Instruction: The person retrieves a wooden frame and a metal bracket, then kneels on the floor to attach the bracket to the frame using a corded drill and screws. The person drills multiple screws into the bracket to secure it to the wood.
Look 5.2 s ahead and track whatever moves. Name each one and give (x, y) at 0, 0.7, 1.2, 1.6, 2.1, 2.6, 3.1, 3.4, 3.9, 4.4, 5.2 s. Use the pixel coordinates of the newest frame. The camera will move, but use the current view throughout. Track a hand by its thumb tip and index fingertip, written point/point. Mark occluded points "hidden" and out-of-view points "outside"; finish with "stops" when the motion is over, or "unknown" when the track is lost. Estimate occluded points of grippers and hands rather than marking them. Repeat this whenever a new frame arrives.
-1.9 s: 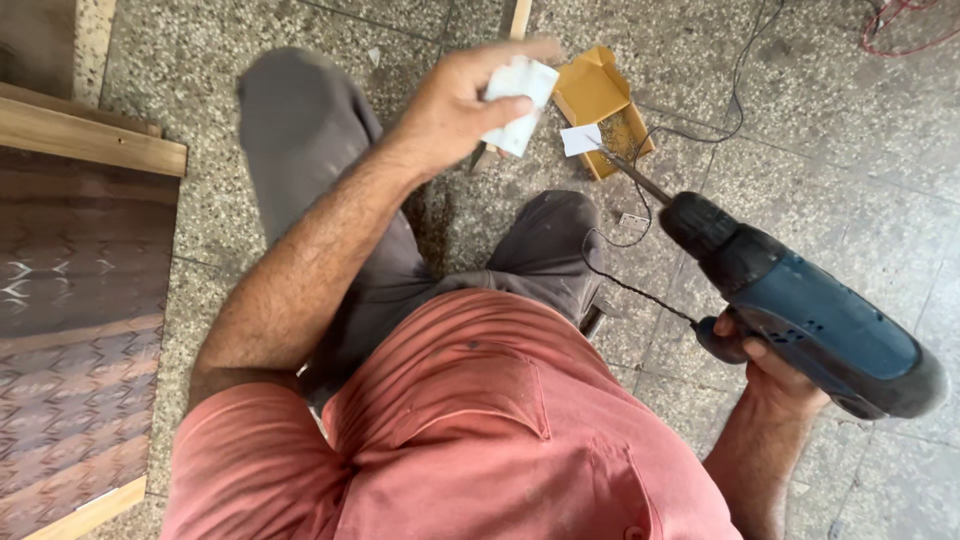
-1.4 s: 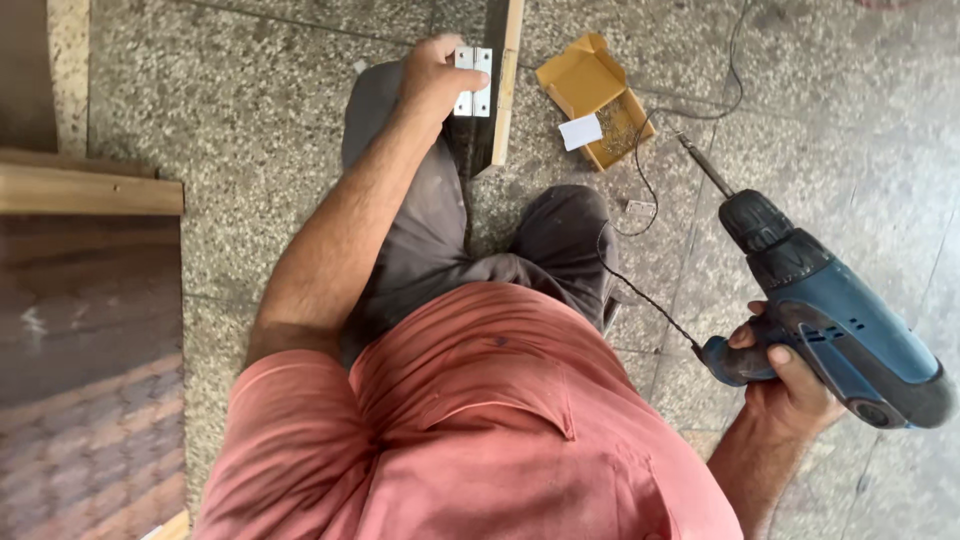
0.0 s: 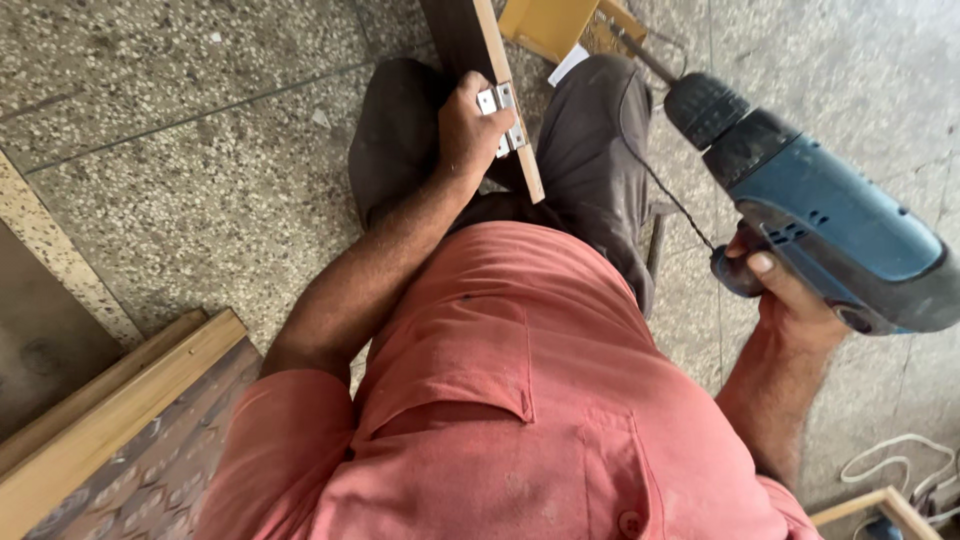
blue corded drill: (818, 218) (783, 170) (729, 197) (711, 187) (707, 185) (702, 182) (681, 171) (679, 169) (675, 182) (648, 199) (752, 174)
wooden framed panel: (480, 67) (531, 54) (510, 53) (500, 61) (494, 65) (491, 68) (478, 69) (477, 68) stops
small metal screw: (607, 21) (566, 86) (528, 140) (522, 141) (521, 140) (519, 139) (510, 140) (509, 138) (509, 138) (510, 136) hidden
right hand: (754, 257)/(787, 220) (749, 221)/(776, 167) (720, 237)/(720, 170) (708, 229)/(706, 166) (708, 227)/(703, 166) (706, 213)/(697, 153) (702, 209)/(682, 144) (694, 212)/(672, 147) (691, 217)/(670, 150) (676, 206)/(648, 152) (732, 221)/(749, 184)

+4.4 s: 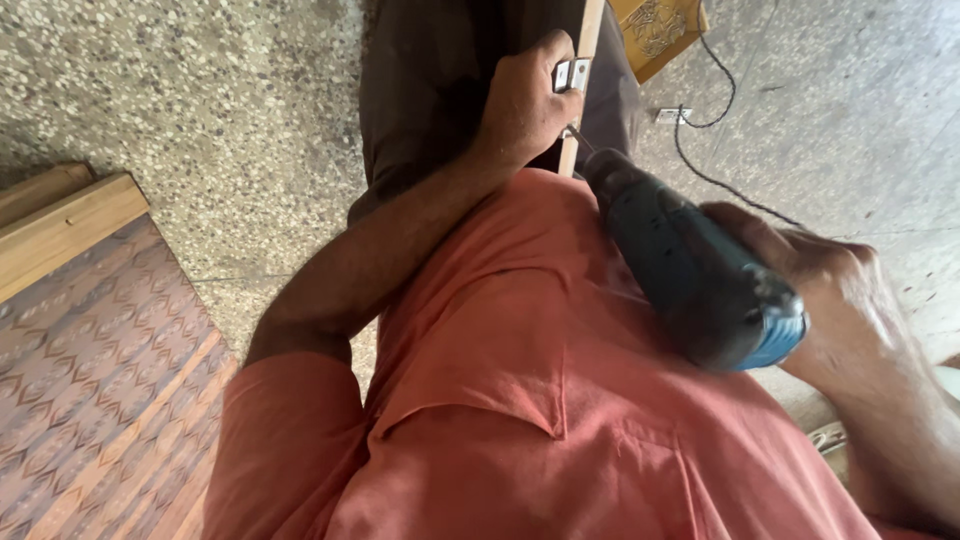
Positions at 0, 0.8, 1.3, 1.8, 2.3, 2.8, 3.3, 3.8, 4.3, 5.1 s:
blue corded drill: (690, 264) (781, 264) (770, 259) (758, 267) (747, 262) (744, 261) (734, 255) (745, 256) (631, 132) (673, 131)
metal hinge bracket: (573, 87) (567, 102) (564, 103) (562, 98) (561, 99) (559, 73) (541, 100) (563, 107) hidden hidden
wooden framed panel: (582, 42) (551, 32) (549, 42) (544, 28) (541, 26) (531, 23) (532, 20) (544, 11) outside outside
left hand: (574, 90)/(566, 79) (570, 98)/(554, 85) (568, 83)/(556, 83) (564, 82)/(548, 78) (557, 80)/(541, 67) (554, 77)/(541, 14) (557, 87)/(538, 84) (583, 70)/(553, 13) (725, 146)/(730, 43) (694, 164)/(706, 89)
right hand: (714, 283)/(713, 219) (743, 301)/(774, 272) (735, 295)/(767, 268) (722, 299)/(755, 273) (713, 295)/(743, 274) (712, 292)/(738, 271) (704, 288)/(732, 264) (717, 277)/(752, 245) (651, 192)/(675, 156) (626, 40)/(624, 38)

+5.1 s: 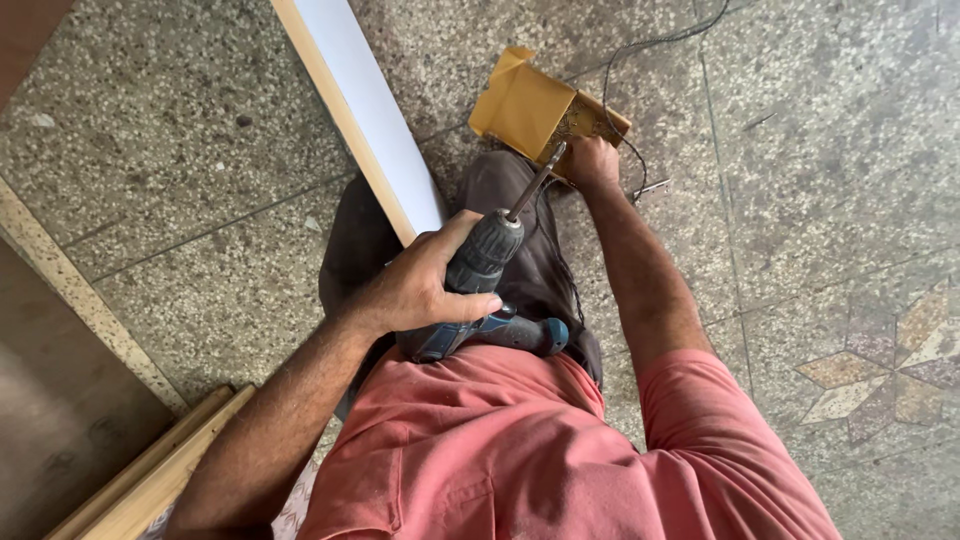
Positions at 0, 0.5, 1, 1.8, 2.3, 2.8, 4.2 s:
blue corded drill: (473, 285) (480, 320) (483, 363) (471, 338) (622, 286) (569, 351) (492, 329)
wooden framed panel: (360, 112) (360, 112) (360, 112) (360, 112) (360, 112) (449, 205) (466, 212)
small metal screw: hidden (627, 119) (613, 292) (616, 161) (468, 242) (389, 285) (376, 271)
left hand: (497, 308)/(503, 235) (506, 335)/(512, 256) (503, 381)/(509, 295) (508, 358)/(493, 260) (425, 233)/(421, 191) (430, 237)/(434, 208) (442, 213)/(442, 201)
right hand: (576, 146)/(576, 145) (628, 126)/(619, 107) (635, 285)/(638, 274) (537, 344)/(556, 242) (612, 313)/(662, 274) (553, 364)/(567, 305) (508, 356)/(492, 287)

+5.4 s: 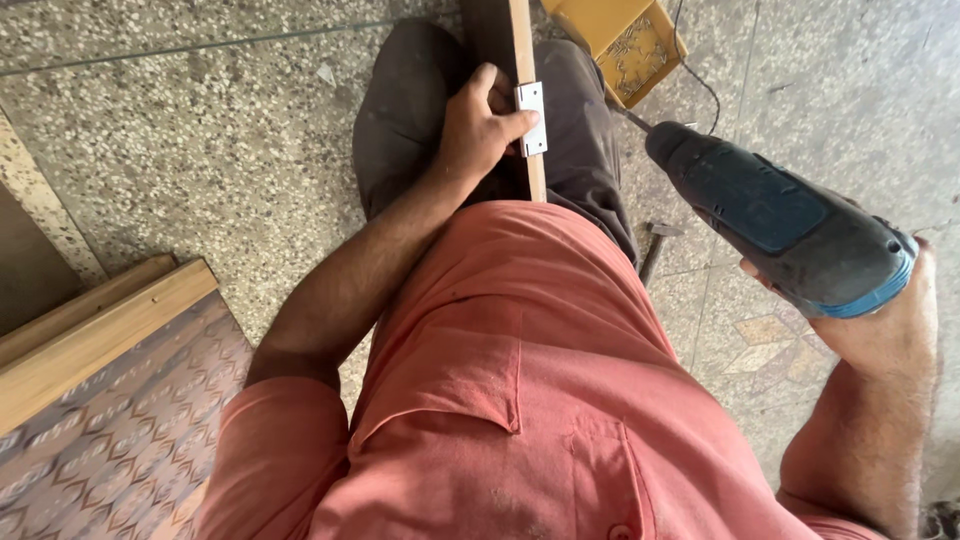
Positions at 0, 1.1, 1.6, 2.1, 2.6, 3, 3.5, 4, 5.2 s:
blue corded drill: (773, 214) (750, 214) (705, 168) (702, 156) (674, 153) (691, 103) (720, 116) (847, 204) (774, 373)
metal hinge bracket: (531, 118) (525, 125) (520, 124) (521, 124) (526, 124) (527, 124) (521, 123) (535, 138) (535, 138)
wooden framed panel: (513, 60) (520, 68) (513, 69) (508, 66) (511, 67) (509, 67) (504, 66) (518, 76) (505, 78)
left hand: (536, 113)/(518, 99) (515, 101)/(484, 28) (526, 118)/(517, 110) (527, 122)/(522, 107) (532, 118)/(524, 103) (535, 115)/(522, 103) (530, 112)/(518, 79) (539, 91)/(534, 84) (501, 68)/(502, 52)
right hand: (751, 266)/(784, 226) (723, 259)/(757, 212) (676, 231)/(700, 180) (676, 224)/(700, 174) (687, 173)/(691, 119) (693, 180)/(725, 130) (721, 191)/(744, 141) (811, 277)/(833, 240) (722, 390)/(764, 380)

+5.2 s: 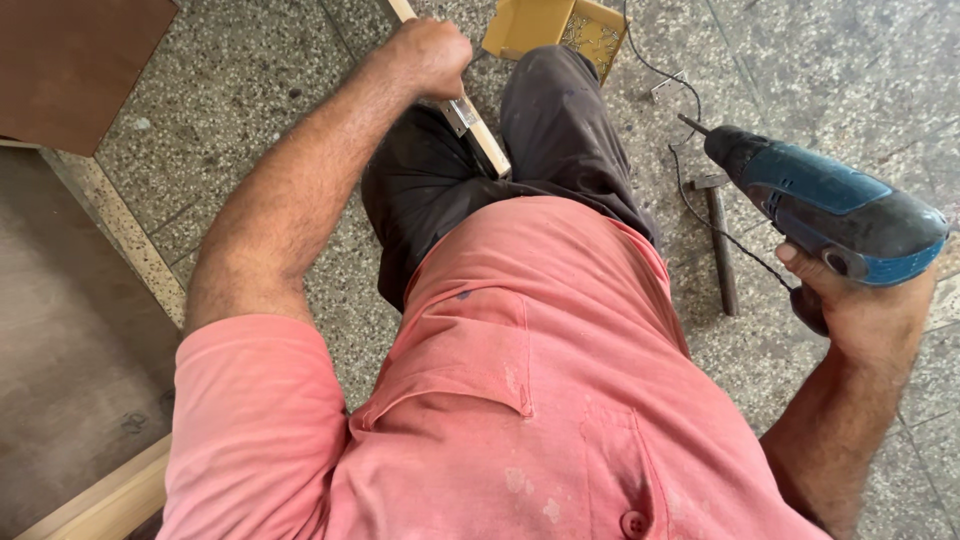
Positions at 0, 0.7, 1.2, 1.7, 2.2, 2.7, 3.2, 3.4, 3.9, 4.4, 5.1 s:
blue corded drill: (825, 202) (790, 200) (910, 225) outside hidden hidden hidden hidden hidden hidden hidden
wooden framed panel: (442, 87) (449, 95) outside stops
left hand: (442, 85)/(438, 74) (464, 41)/(454, 45) outside outside unknown
right hand: (773, 253)/(821, 218) (746, 245)/(787, 210) (844, 264)/(916, 225) outside unknown

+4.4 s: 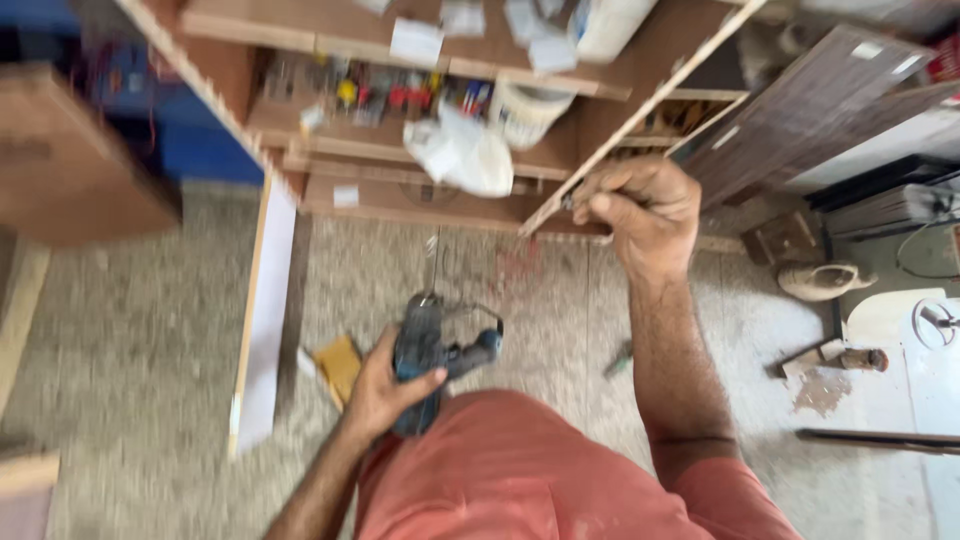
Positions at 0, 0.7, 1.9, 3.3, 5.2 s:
blue corded drill: (425, 368) outside outside outside hidden
small metal bit piece: (569, 202) outside outside outside hidden
left hand: (444, 371)/(423, 333) outside outside outside (221, 430)/(225, 424)
right hand: (601, 198)/(609, 186) outside/(344, 538) outside outside unknown

